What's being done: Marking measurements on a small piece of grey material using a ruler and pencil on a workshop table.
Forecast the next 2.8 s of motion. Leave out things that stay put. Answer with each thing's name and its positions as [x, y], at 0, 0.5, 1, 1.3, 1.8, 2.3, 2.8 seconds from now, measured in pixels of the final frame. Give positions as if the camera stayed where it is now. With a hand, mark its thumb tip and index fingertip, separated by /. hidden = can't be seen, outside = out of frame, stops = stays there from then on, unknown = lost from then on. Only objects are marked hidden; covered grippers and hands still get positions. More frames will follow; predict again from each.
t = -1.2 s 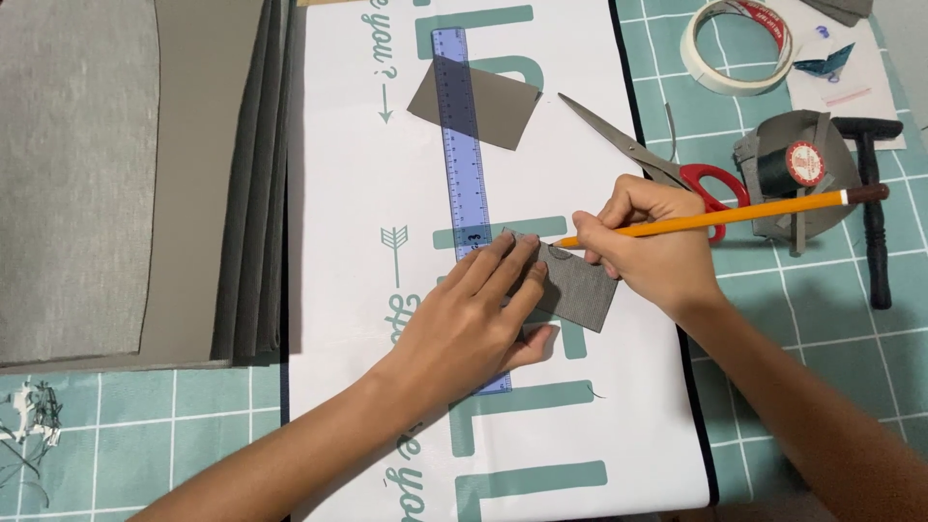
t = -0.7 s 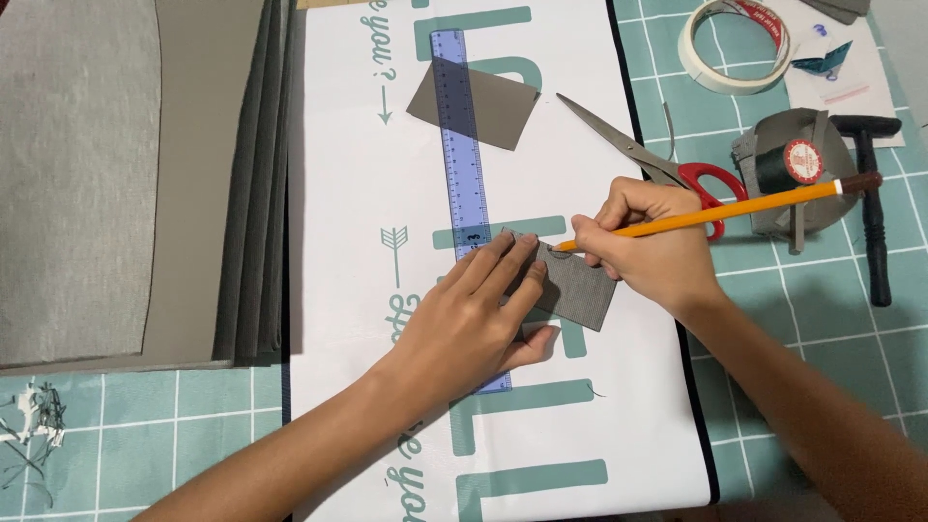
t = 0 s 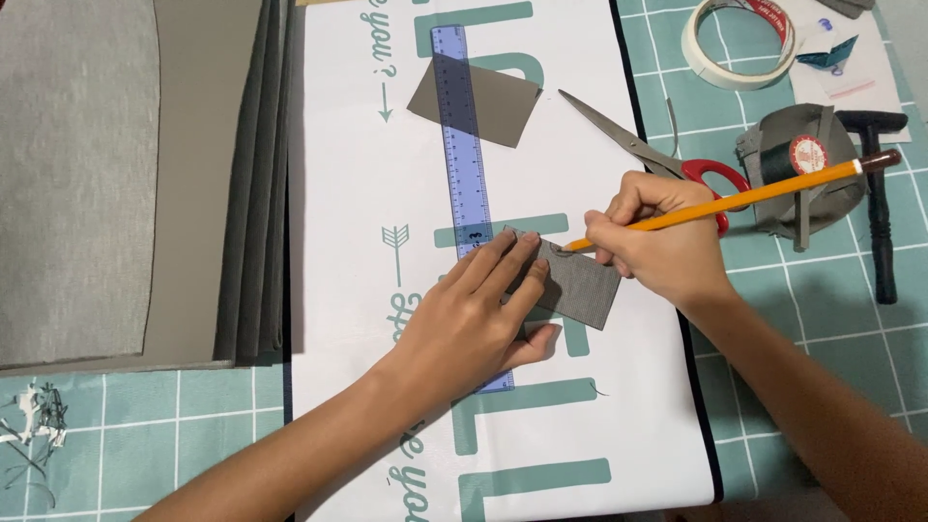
orange pencil: [731, 202] [726, 203] [742, 196] [763, 204] [740, 212] stops
left hand: [554, 321]/[539, 267] [555, 322]/[539, 266] [554, 320]/[542, 263] [566, 332]/[551, 264] stops
right hand: [584, 214]/[619, 237] [580, 219]/[608, 243] [597, 219]/[628, 238] [621, 176]/[652, 209] [587, 209]/[619, 238] [597, 202]/[626, 228] [593, 210]/[622, 239]

